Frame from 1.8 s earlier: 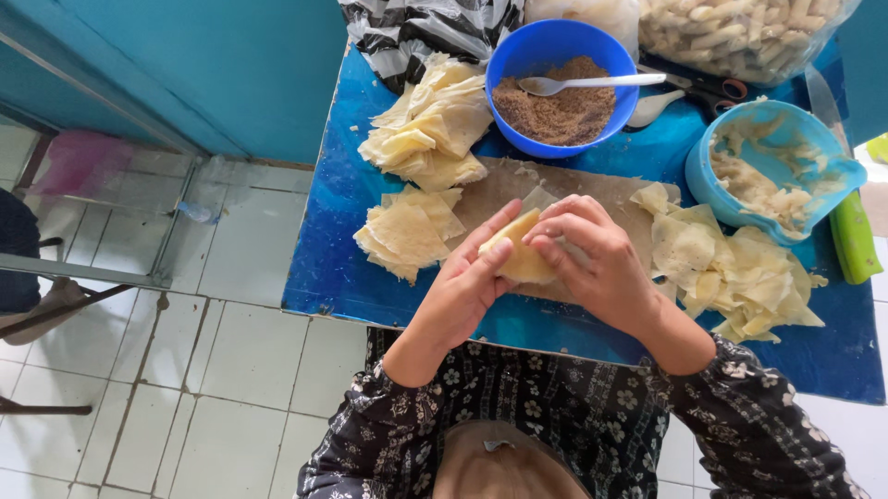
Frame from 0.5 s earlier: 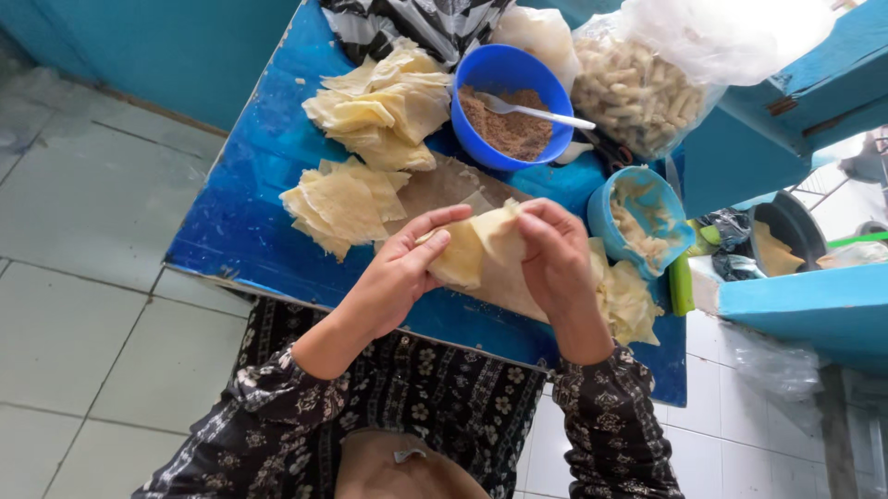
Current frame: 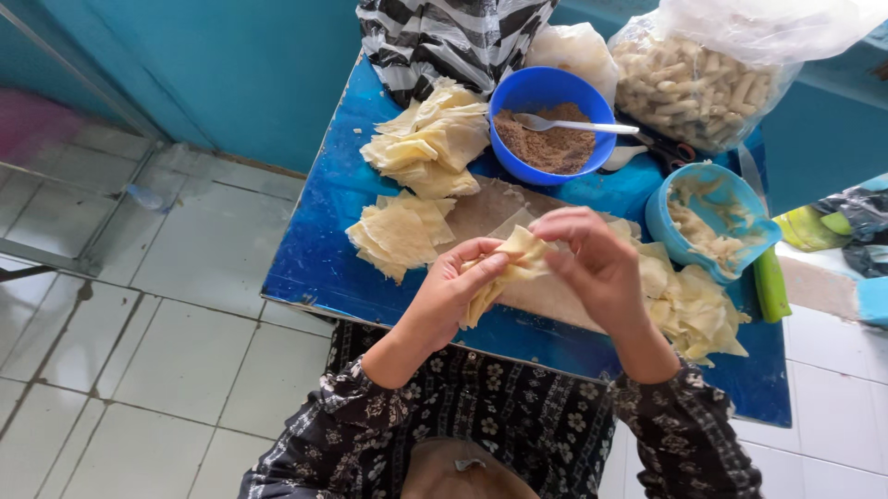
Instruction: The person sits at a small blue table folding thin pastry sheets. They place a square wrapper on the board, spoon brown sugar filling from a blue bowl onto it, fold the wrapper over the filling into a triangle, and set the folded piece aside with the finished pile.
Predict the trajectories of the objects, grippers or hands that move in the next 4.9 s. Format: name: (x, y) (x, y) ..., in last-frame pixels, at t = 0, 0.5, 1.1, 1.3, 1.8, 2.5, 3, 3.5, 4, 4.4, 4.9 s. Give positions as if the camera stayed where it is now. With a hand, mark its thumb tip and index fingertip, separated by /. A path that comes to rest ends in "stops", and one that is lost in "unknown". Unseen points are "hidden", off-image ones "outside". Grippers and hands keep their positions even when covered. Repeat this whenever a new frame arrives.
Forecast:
black scissors with orange-lined handles: (658, 146) (658, 146) (658, 146) (658, 146) (658, 146) (658, 146) (658, 146) (658, 146) (658, 146) (658, 146) (622, 148)
small stack of pastry sheets: (484, 290) (486, 264) (463, 262) (499, 264) (504, 285) (487, 297) (484, 348) (451, 375) (453, 369) (466, 371) (468, 377)
thin pastry wrapper: hidden hidden hidden hidden (544, 268) (522, 267) (521, 329) (489, 356) (488, 351) (502, 353) (504, 359)
left hand: (501, 257)/(514, 251) (506, 259)/(495, 256) (466, 230)/(472, 220) (462, 237)/(494, 218) (503, 260)/(514, 236) (505, 272)/(514, 261) (508, 336)/(507, 334) (469, 361)/(477, 359) (473, 352)/(481, 349) (487, 357)/(493, 354) (490, 363)/(493, 361)
right hand: (541, 259)/(532, 237) (540, 244)/(538, 235) (539, 235)/(544, 231) (508, 271)/(517, 249) (561, 236)/(550, 239) (544, 256)/(527, 246) (538, 294)/(540, 277) (760, 294)/(772, 286) (761, 230)/(767, 219) (706, 165)/(704, 159) (641, 155)/(640, 136)

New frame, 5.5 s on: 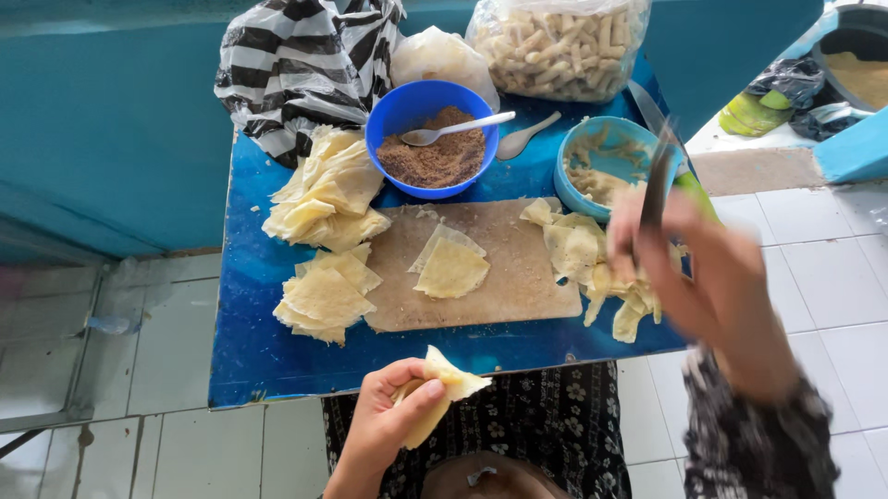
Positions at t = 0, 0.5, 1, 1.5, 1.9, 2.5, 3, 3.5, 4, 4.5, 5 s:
black scissors with orange-lined handles: (656, 194) (557, 413) (573, 433) (594, 471) (576, 477) (579, 474) (567, 473) (562, 470) (560, 469) (571, 461) (563, 466)
small stack of pastry sheets: (426, 406) (504, 475) (508, 482) (487, 477) (482, 483) (482, 482) (470, 484) (467, 481) (467, 480) (465, 474) (463, 471)
thin pastry wrapper: (455, 376) (539, 458) (543, 460) (523, 443) (521, 446) (517, 445) (511, 457) (512, 450) (507, 450) (507, 446) (501, 442)
left hand: (437, 387)/(445, 381) (520, 464)/(524, 459) (530, 466)/(535, 463) (507, 458)/(521, 452) (503, 463)/(516, 460) (500, 462)/(512, 455) (495, 465)/(512, 465) (490, 463)/(510, 459) (490, 460)/(509, 457) (486, 458)/(503, 451) (484, 456)/(504, 450)
right hand: (632, 247)/(631, 222) (565, 437)/(569, 413) (595, 460)/(595, 429) outside/(605, 456) outside/(590, 461) outside/(595, 456) outside/(584, 455) (588, 498)/(582, 458) outside/(580, 462) (579, 497)/(579, 454) (584, 495)/(581, 456)

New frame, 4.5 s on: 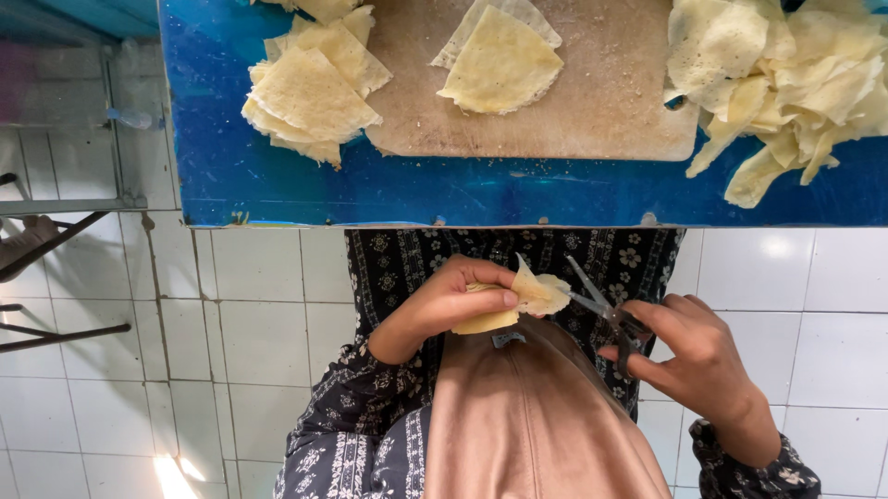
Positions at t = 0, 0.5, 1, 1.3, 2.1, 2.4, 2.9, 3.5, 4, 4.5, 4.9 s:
black scissors with orange-lined handles: (610, 316) (598, 319) (600, 318) (599, 314) (599, 312) (599, 310) (666, 319) (724, 138) (743, 95) stops
small stack of pastry sheets: (487, 310) (485, 308) (483, 312) (481, 310) (483, 310) (483, 306) (478, 306) (487, 312) (491, 287) (509, 242) (459, 186)
thin pastry wrapper: (538, 291) (533, 286) (533, 285) (532, 284) (531, 282) (530, 281) (527, 279) (545, 297) (554, 273) (573, 196) (535, 125)
left hand: (512, 299)/(533, 295) (511, 297)/(535, 293) (507, 297)/(532, 296) (507, 298)/(532, 297) (511, 297)/(530, 297) (510, 294)/(528, 291) (505, 299)/(525, 283) (530, 290)/(537, 294) (538, 267)/(540, 274) (545, 233)/(566, 208) (496, 147)/(514, 128)
right hand: (607, 349)/(621, 310) (613, 347)/(622, 312) (621, 349)/(622, 308) (620, 340)/(621, 301) (624, 337)/(622, 303) (621, 338)/(621, 304) (641, 339)/(679, 278) (734, 193)/(748, 184) (568, 276)/(559, 258) (691, 133)/(729, 46) (570, 112)/(558, 109)

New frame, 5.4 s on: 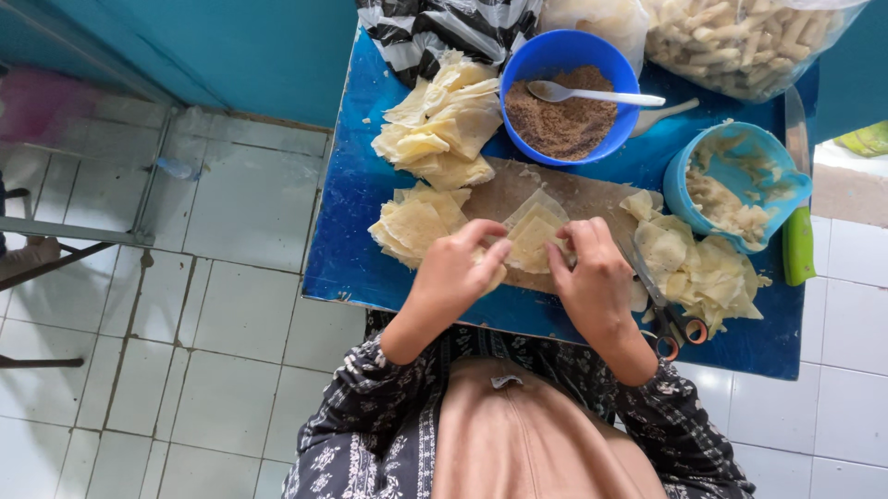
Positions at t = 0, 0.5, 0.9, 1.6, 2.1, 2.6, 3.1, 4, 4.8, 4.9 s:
small stack of pastry sheets: (487, 268) (511, 287) (504, 294) (532, 280) (528, 289) (513, 319) (508, 295) (501, 281) (419, 223) (419, 223)
thin pastry wrapper: hidden hidden (563, 253) (542, 241) (542, 241) (542, 241) (542, 241) hidden hidden hidden
thin pastry wrapper: hidden hidden hidden hidden (567, 275) (542, 276) (543, 273) (539, 250) stops
left hand: (504, 244)/(503, 232) (497, 253)/(520, 224) (508, 274)/(524, 252) (489, 249)/(532, 228) (514, 278)/(533, 250) (529, 290)/(546, 288) (524, 279)/(517, 277) (471, 257)/(515, 235) (426, 219)/(413, 181) (441, 226)/(433, 196)
right hand: (550, 245)/(561, 238) (518, 282)/(523, 267) (585, 242)/(574, 240) (594, 283)/(608, 266) (591, 265)/(580, 261) (547, 320)/(546, 303) (560, 271)/(562, 266) (511, 295)/(516, 281) (658, 255)/(644, 248) (659, 259)/(643, 258)

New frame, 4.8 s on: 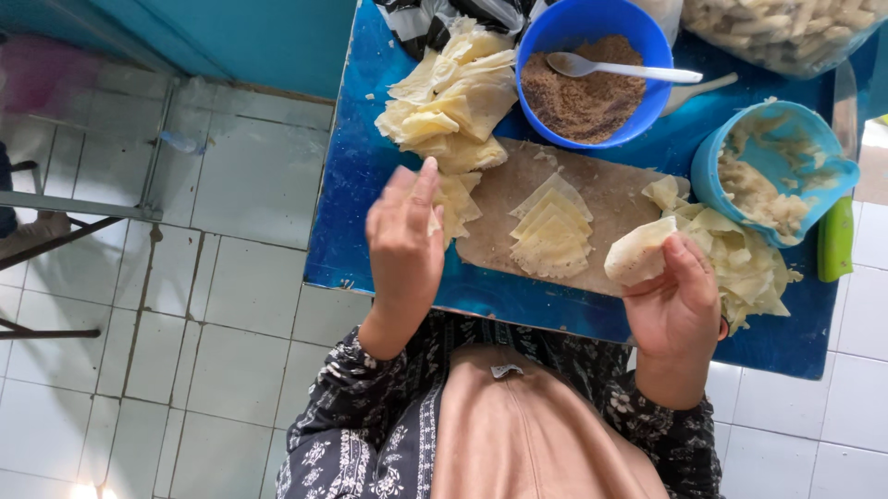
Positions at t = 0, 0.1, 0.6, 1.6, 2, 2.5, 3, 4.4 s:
thin pastry wrapper: (640, 252) (642, 253) (532, 285) (557, 255) stops
left hand: (433, 204)/(420, 164) (449, 213)/(440, 182) (523, 284)/(539, 258) (535, 257)/(543, 238) (535, 257)/(543, 237) (535, 257)/(539, 240) (534, 257)/(539, 241) (534, 259)/(538, 214)
right hand: (680, 246)/(665, 238) (682, 251)/(664, 249) (561, 296)/(561, 270) (709, 221)/(724, 200) (710, 221)/(743, 219) (719, 234)/(767, 222) (593, 256)/(558, 233) (615, 218)/(569, 176)

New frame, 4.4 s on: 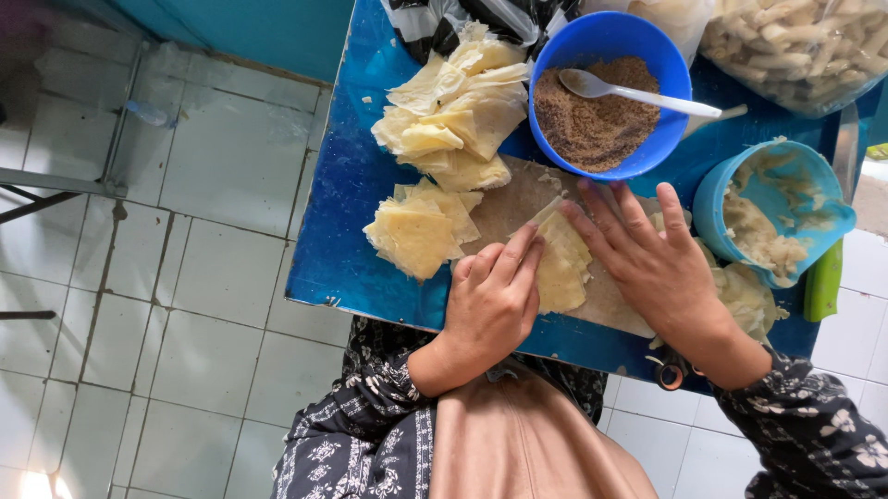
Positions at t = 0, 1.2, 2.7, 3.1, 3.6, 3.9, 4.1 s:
thin pastry wrapper: (559, 280) (559, 280) (597, 296) (604, 304) (613, 307) stops
left hand: (530, 283)/(537, 238) (522, 279)/(535, 237) (527, 255)/(521, 252) (577, 308)/(572, 294) (581, 297)/(585, 282) stops
right hand: (613, 244)/(571, 199) (721, 287)/(729, 255) (620, 305)/(651, 261) (614, 317)/(643, 277) (685, 249)/(703, 231) (669, 89)/(685, 70) (674, 75)/(683, 67)

